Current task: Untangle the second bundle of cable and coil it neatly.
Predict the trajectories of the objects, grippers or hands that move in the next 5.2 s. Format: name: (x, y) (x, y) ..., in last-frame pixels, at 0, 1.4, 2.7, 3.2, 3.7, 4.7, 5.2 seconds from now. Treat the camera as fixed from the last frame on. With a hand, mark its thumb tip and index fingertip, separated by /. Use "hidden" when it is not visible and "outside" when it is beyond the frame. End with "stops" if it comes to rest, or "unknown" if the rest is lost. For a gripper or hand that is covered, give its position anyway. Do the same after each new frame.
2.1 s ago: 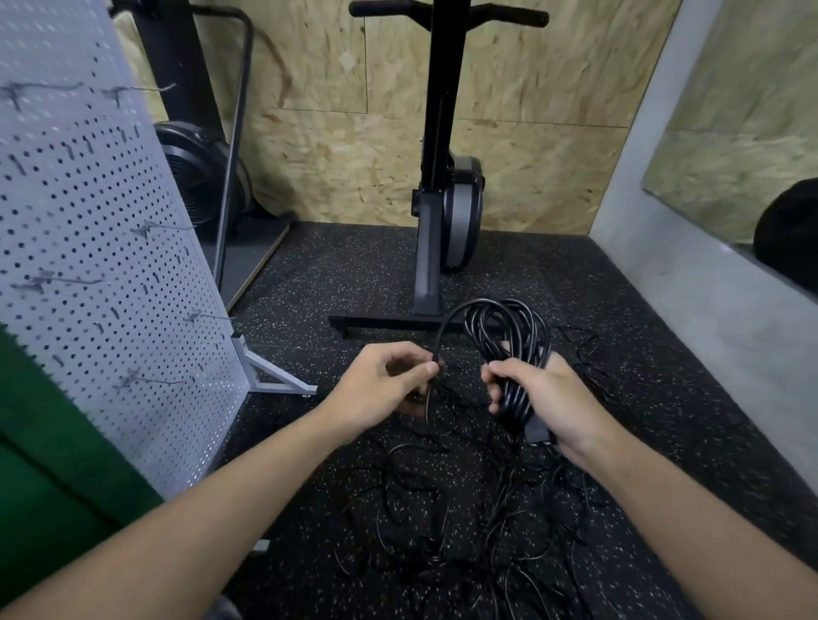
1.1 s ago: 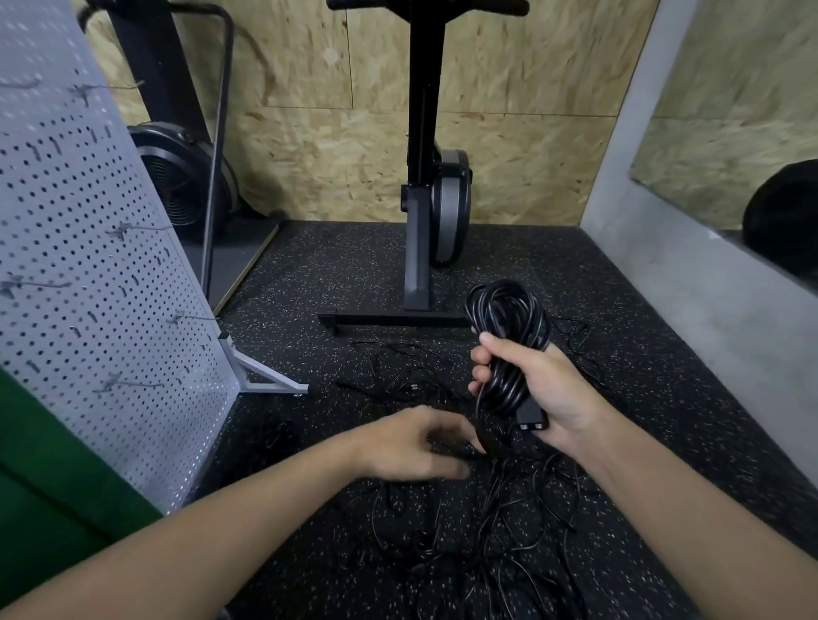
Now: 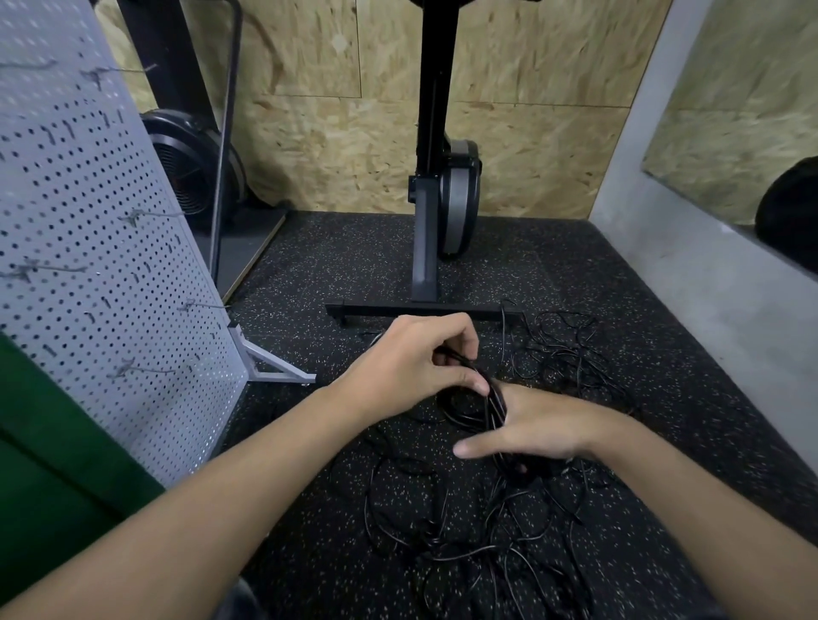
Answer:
black coiled power cable: (483, 409) (486, 371) (482, 365) (471, 369) (475, 386) (540, 335) (490, 403)
left hand: (484, 389)/(464, 361) (444, 346)/(444, 356) (446, 342)/(441, 337) (460, 334)/(439, 303) (449, 351)/(447, 329) (492, 405)/(480, 404) (486, 406)/(478, 366)
right hand: (446, 450)/(447, 396) (463, 375)/(461, 389) (451, 368)/(441, 374) (437, 387)/(440, 387) (446, 414)/(446, 409) (515, 337)/(525, 330) (449, 440)/(471, 432)

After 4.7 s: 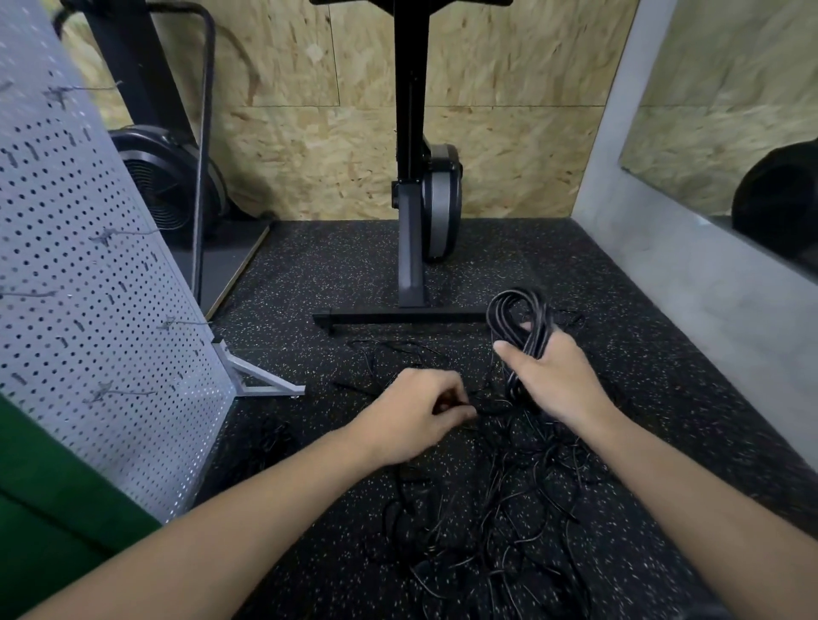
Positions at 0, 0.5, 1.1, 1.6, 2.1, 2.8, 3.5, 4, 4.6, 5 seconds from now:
black coiled power cable: (520, 337) (472, 409) (487, 377) (486, 344) (470, 366) (548, 321) (485, 388) (472, 416) (453, 440) (429, 452)
left hand: (475, 410)/(464, 409) (468, 412)/(458, 373) (408, 374)/(410, 371) (445, 348)/(443, 357) (433, 342)/(437, 378) (435, 407)/(427, 424) (450, 396)/(445, 385) (452, 387)/(446, 375) (450, 397)/(416, 382) (436, 390)/(412, 402)
right hand: (496, 340)/(506, 332) (432, 449)/(455, 439) (456, 402)/(468, 397) (458, 354)/(451, 353) (435, 394)/(433, 388) (506, 326)/(517, 334) (446, 374)/(468, 390) (457, 434)/(469, 433) (461, 483)/(469, 475) (444, 493)/(451, 478)

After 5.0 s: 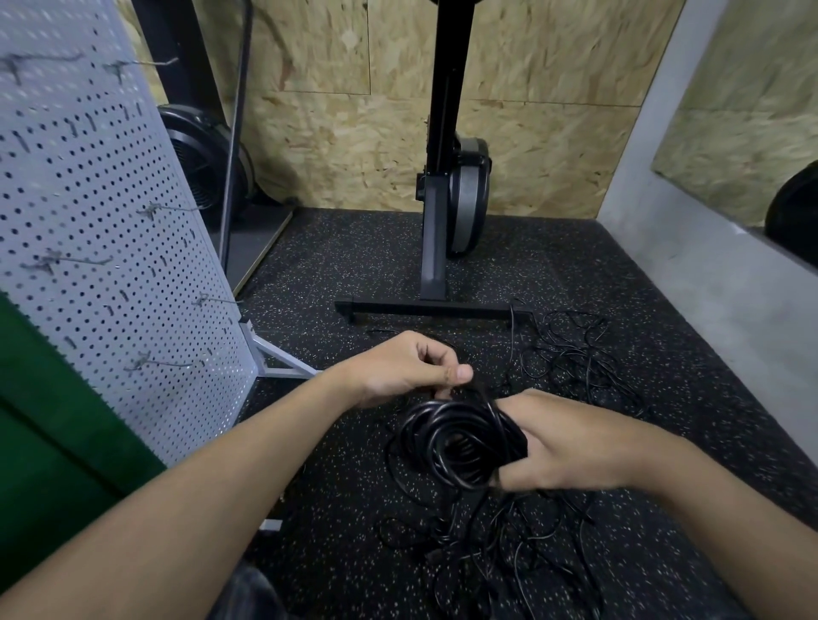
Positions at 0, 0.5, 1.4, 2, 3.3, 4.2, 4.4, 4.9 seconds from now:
black coiled power cable: (470, 440) (466, 430) (502, 419) (470, 367) (498, 409) (539, 321) (545, 355) (477, 450)
left hand: (478, 380)/(451, 390) (478, 369)/(446, 379) (518, 382)/(501, 389) (444, 341)/(440, 373) (489, 358)/(476, 371) (486, 379)/(485, 409) (507, 403)/(487, 422) (511, 421)/(486, 401)
right hand: (486, 480)/(494, 466) (489, 482)/(501, 463) (504, 447)/(510, 400) (476, 399)/(487, 348) (514, 434)/(507, 388) (527, 353)/(547, 321) (540, 383)/(563, 347) (498, 473)/(488, 425)

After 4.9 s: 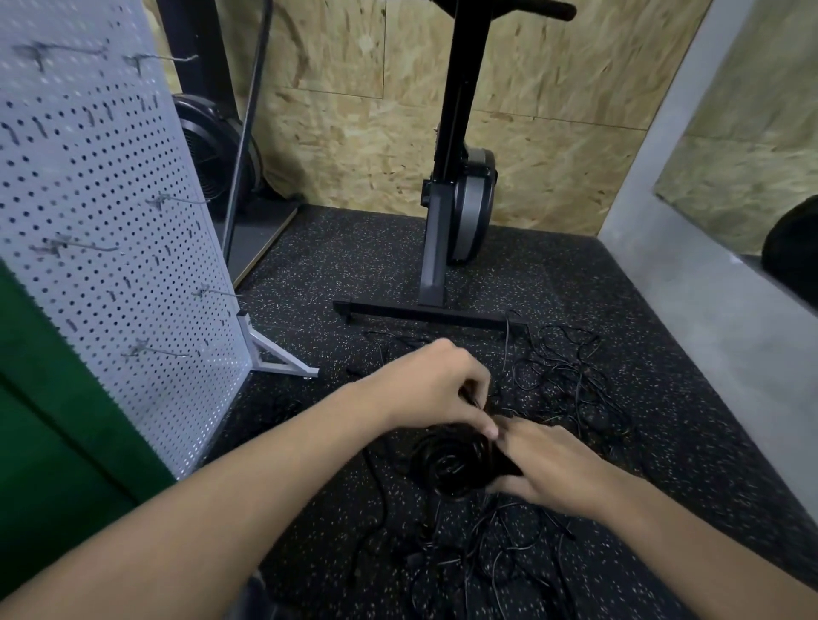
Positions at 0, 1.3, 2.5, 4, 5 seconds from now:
black coiled power cable: (463, 458) (545, 363) (497, 362) (482, 360) (500, 361)
left hand: (497, 432)/(475, 411) (501, 409)/(475, 437) (437, 389)/(443, 416) (445, 377)/(453, 398) (486, 380)/(490, 350)
right hand: (482, 482)/(476, 435) (530, 388)/(571, 355) (487, 408)/(510, 324) (471, 403)/(500, 327) (486, 388)/(521, 337)

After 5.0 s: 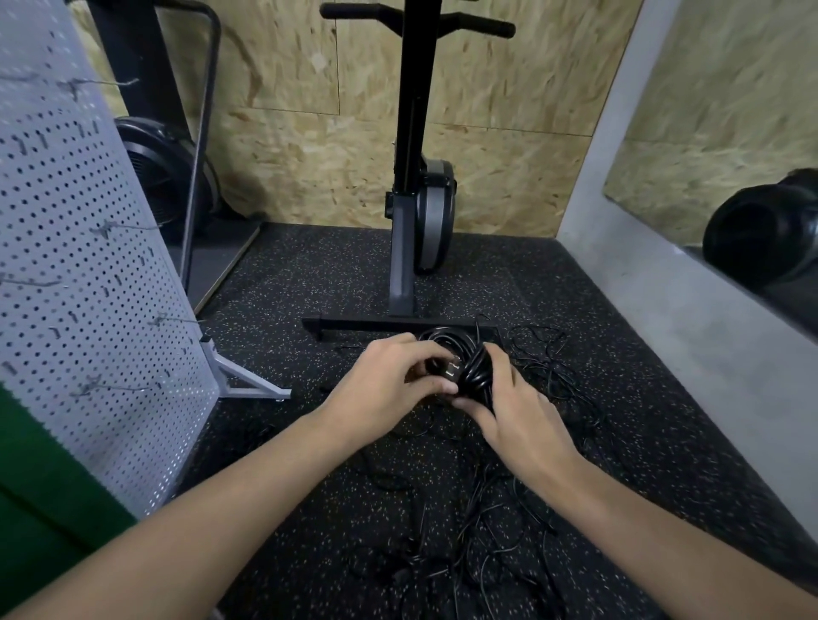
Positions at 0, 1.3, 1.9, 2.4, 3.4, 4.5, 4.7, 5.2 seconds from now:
black coiled power cable: (465, 366) (450, 362) (453, 368) (444, 379) (446, 394) (444, 400) (448, 403) (453, 402)
left hand: (452, 386)/(455, 357) (444, 359)/(430, 346) (437, 356)/(433, 350) (424, 374)/(425, 358) (420, 388)/(424, 367) (422, 388)/(437, 374) (421, 389)/(437, 373) (430, 387)/(444, 367)
right hand: (454, 394)/(484, 341) (444, 398)/(470, 335) (443, 403)/(468, 339) (435, 410)/(458, 343) (441, 421)/(449, 352) (436, 423)/(449, 354) (442, 423)/(452, 352) (446, 425)/(452, 360)

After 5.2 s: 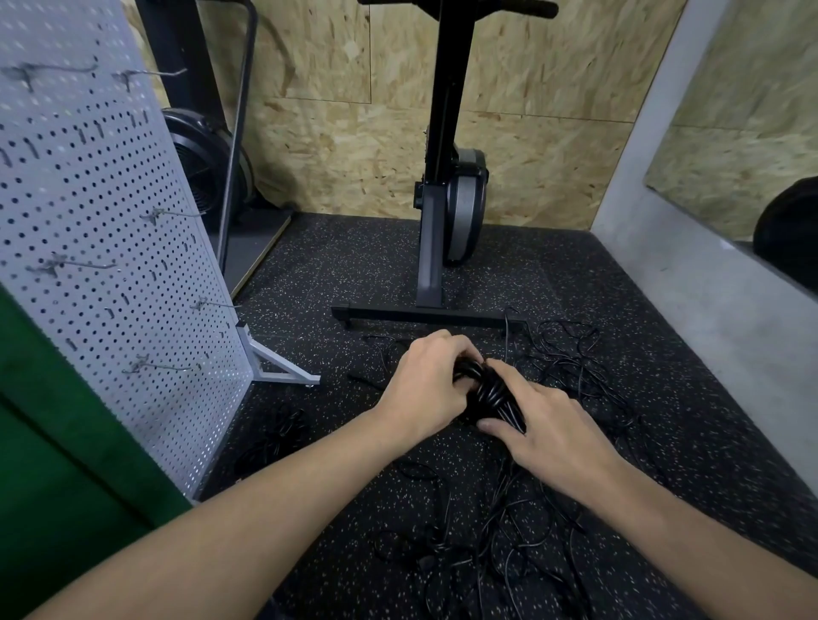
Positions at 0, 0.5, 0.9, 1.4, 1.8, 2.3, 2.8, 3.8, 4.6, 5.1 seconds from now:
left hand: (464, 378)/(480, 358) (473, 370)/(467, 347) (458, 367)/(452, 356) (465, 381)/(461, 363) (456, 367)/(458, 357) (478, 402)/(473, 348) (469, 365)/(463, 340) (466, 364)/(457, 363) (469, 383)/(460, 391) (469, 373)/(465, 367)
right hand: (480, 417)/(488, 352) (482, 408)/(490, 346) (477, 408)/(485, 342) (488, 409)/(494, 346) (482, 406)/(491, 343) (493, 403)/(498, 345) (489, 404)/(497, 347) (486, 403)/(499, 343) (484, 407)/(498, 348) (490, 400)/(500, 347)

